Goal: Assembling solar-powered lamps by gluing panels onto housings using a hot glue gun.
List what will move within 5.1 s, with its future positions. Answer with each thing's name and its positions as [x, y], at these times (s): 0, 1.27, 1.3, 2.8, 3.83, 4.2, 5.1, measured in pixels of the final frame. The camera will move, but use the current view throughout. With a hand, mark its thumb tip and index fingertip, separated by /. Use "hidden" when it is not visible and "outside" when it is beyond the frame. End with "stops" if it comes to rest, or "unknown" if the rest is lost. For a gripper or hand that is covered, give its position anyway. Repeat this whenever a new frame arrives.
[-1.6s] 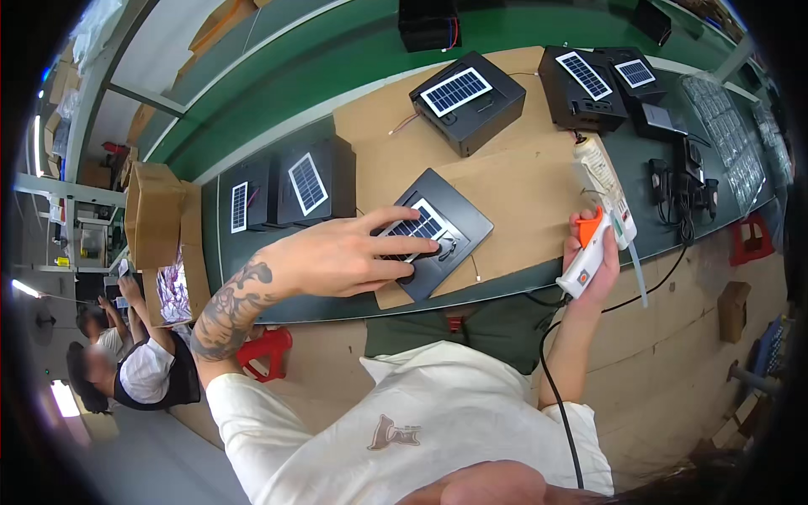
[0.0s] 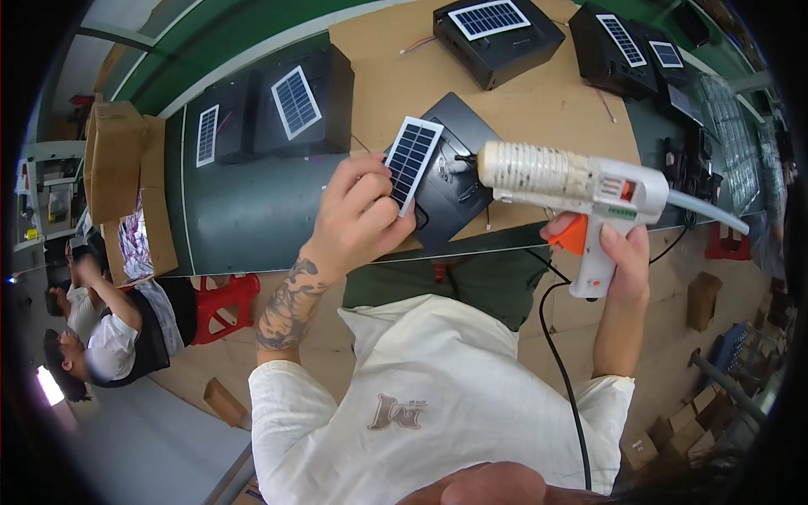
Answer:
white hot glue gun: [593, 192] [562, 160] [562, 160] [610, 142] [584, 137] [576, 135] [617, 230]
small white-framed solar panel: [410, 164] [411, 159] [411, 159] [423, 153] [419, 154] [419, 149] [478, 172]
left hand: [405, 199]/[382, 212] [410, 191]/[382, 205] [410, 191]/[381, 205] [420, 191]/[395, 202] [416, 189]/[391, 200] [415, 184]/[389, 196] [479, 179]/[463, 173]
right hand: [607, 229]/[576, 192] [577, 194]/[558, 184] [577, 194]/[558, 184] [606, 214]/[609, 176] [583, 185]/[587, 177] [577, 191]/[588, 183] [632, 257]/[605, 227]

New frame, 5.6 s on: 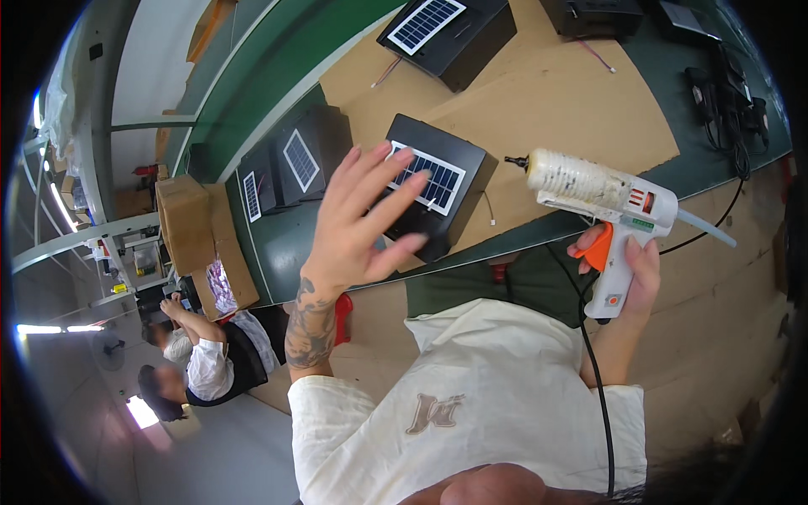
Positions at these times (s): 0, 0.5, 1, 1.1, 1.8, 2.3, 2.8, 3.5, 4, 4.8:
white hot glue gun: [616, 205] [616, 202] [636, 199] [639, 198] [580, 237] [593, 211] [518, 157] [516, 156] [520, 159] [521, 177]
black lamp housing: [436, 187] [436, 187] [419, 184] [421, 178] [418, 138] [395, 140] [387, 141] stops
left hand: [423, 235]/[423, 182] [431, 250]/[439, 187] [444, 244]/[444, 182] [438, 231]/[440, 173] [348, 145]/[391, 125] [346, 152]/[380, 134] [344, 157]/[380, 137] stops
right hand: [633, 238]/[603, 207] [630, 243]/[600, 210] [654, 252]/[625, 219] [656, 259]/[631, 218] [565, 304]/[577, 209] [593, 280]/[582, 210] [515, 206]/[510, 179] [515, 199]/[514, 177] [515, 206]/[517, 191] [510, 227]/[512, 185]

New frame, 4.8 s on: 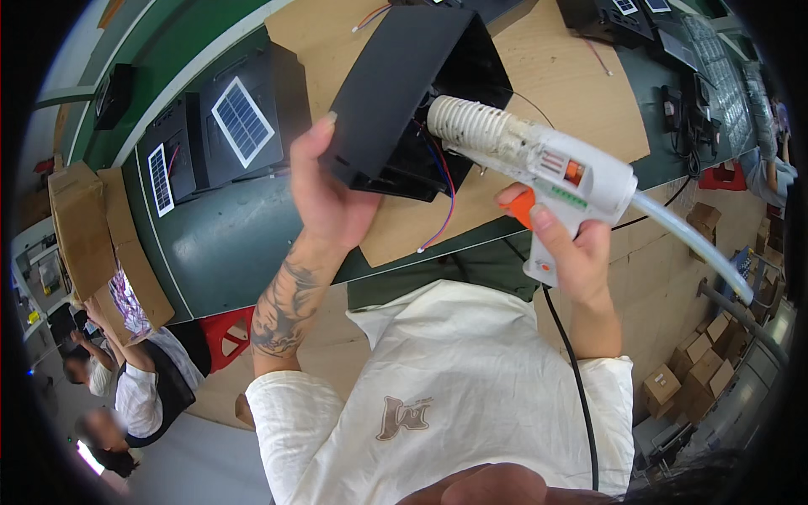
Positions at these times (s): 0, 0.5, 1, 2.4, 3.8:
white hot glue gun: [545, 164] [592, 215] [621, 127] [617, 112] [599, 176]
black lamp housing: [414, 104] [419, 115] outside outside hidden
black lamp housing: [486, 9] [486, 9] [486, 9] [466, 183] [451, 184]
small white-framed solar panel: outside outside outside [452, 208] [407, 217]
left hand: [309, 125]/[358, 98] [288, 130]/[344, 93] outside [455, 263]/[488, 166] [420, 253]/[397, 152]
right hand: [534, 216]/[529, 171] [587, 259]/[573, 204] [629, 167]/[605, 134] [627, 145]/[606, 116] [625, 226]/[586, 178]

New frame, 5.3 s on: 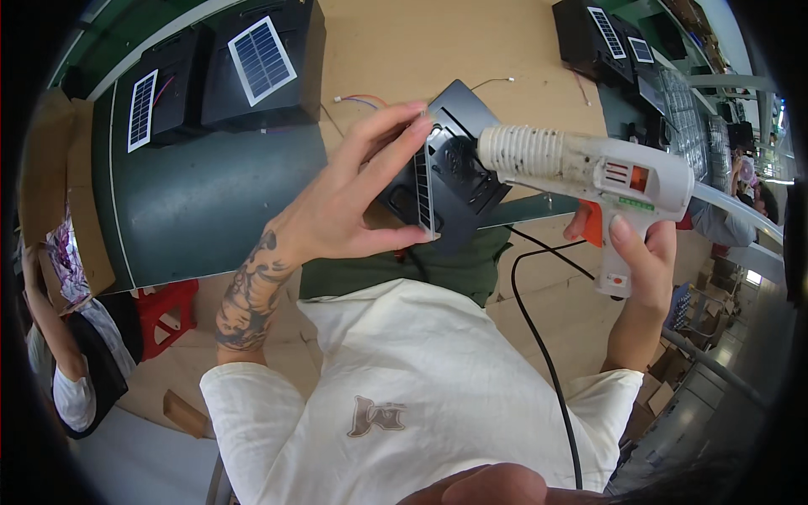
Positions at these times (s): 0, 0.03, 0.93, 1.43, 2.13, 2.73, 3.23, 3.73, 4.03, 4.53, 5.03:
white hot glue gun: [606, 174] [605, 172] [612, 176] [597, 156] [660, 204] [602, 222] [592, 213] [591, 215] [598, 223] [596, 177] [571, 143]
black lamp housing: [452, 164] [452, 164] [452, 164] [452, 164] [452, 164] [452, 164] [452, 164] [455, 167] [433, 90] [457, 94] [457, 94]
small white-framed solar panel: [424, 179] [424, 180] [428, 177] [428, 176] [450, 155] [444, 155] [444, 160] [450, 161] hidden hidden hidden
left hand: [420, 229]/[436, 124] [420, 229]/[437, 123] [425, 225]/[443, 123] [422, 224]/[444, 122] [441, 208]/[470, 123] [446, 193]/[446, 128] [444, 247]/[451, 156] [445, 228]/[463, 159] [363, 89]/[399, 79] [386, 59]/[446, 75] [383, 68]/[442, 83]
right hand: [620, 222]/[600, 173] [616, 221]/[598, 173] [614, 228]/[604, 195] [603, 215]/[592, 179] [673, 267]/[654, 199] [615, 261]/[595, 219] [605, 253]/[586, 214] [599, 258]/[584, 220] [598, 266]/[588, 228] [594, 214]/[584, 169] [573, 180]/[557, 165]

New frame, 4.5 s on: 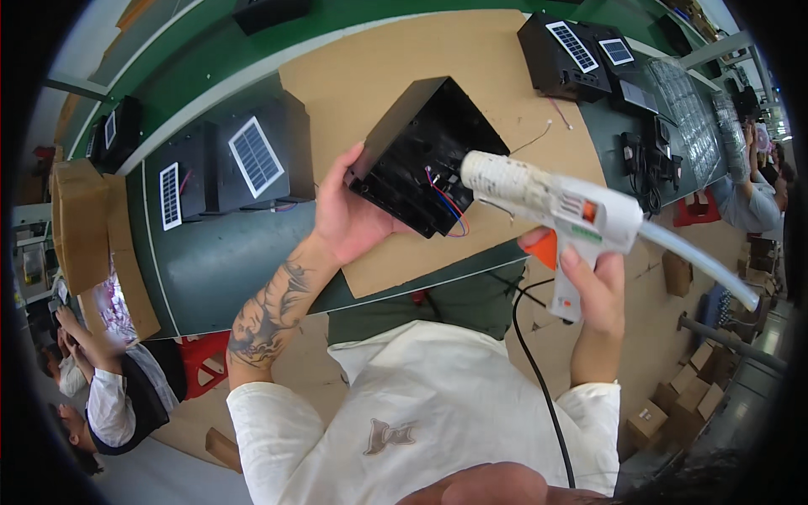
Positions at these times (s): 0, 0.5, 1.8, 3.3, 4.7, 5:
white hot glue gun: [566, 212] [533, 184] [535, 191] [578, 189] [586, 167] [583, 170]
black lamp housing: [427, 157] [426, 156] [424, 155] outside outside outside
black lamp housing: [271, 13] [271, 13] [271, 13] [271, 13] [439, 182] [439, 191]
small white-framed solar panel: outside outside outside outside [457, 166] [451, 179]
left hand: [356, 140]/[417, 138] [355, 148]/[415, 147] [357, 152]/[410, 150] outside [453, 242]/[476, 165] [432, 202]/[454, 156]
right hand: [565, 251]/[556, 205] [536, 223]/[524, 208] [531, 234]/[522, 205] [580, 210]/[562, 189] [583, 185]/[571, 164] [584, 187]/[570, 166]

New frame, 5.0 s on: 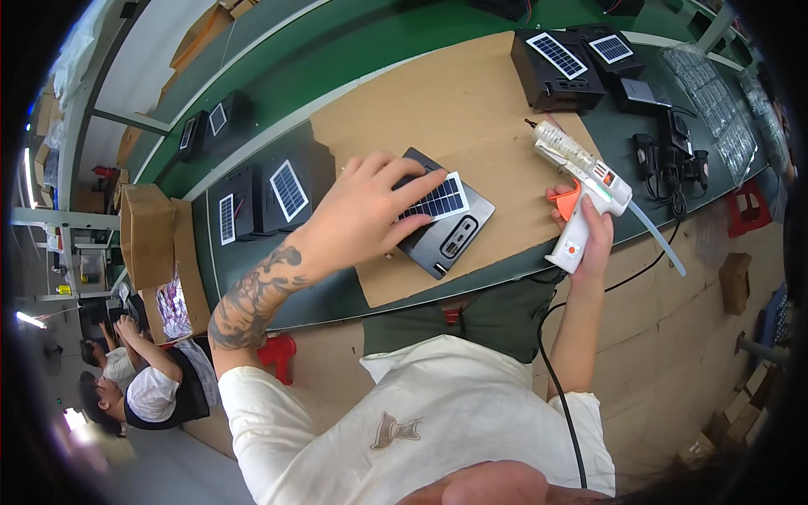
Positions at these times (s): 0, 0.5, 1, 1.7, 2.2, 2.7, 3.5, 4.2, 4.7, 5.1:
white hot glue gun: [587, 179] [589, 174] [585, 174] [581, 212] [515, 198] [506, 192] [508, 192] [515, 188] [519, 185] [511, 169]
small white-framed solar panel: [433, 199] [440, 204] [439, 207] [411, 175] [393, 181] [394, 191] [397, 198] [396, 203] [397, 204] [390, 207]
left hand: [423, 221]/[438, 179] [423, 229]/[439, 192] [418, 239]/[435, 205] [389, 207]/[406, 158] [368, 221]/[389, 172] [378, 226]/[396, 178] [381, 234]/[398, 179] [381, 238]/[396, 181] stops
right hand: [588, 196]/[576, 178] [589, 196]/[577, 177] [589, 196]/[577, 177] [605, 249]/[575, 216] [531, 236]/[511, 214] [519, 234]/[508, 216] [516, 239]/[513, 213] [532, 232]/[535, 203] [534, 226]/[539, 204] [526, 214]/[538, 190]

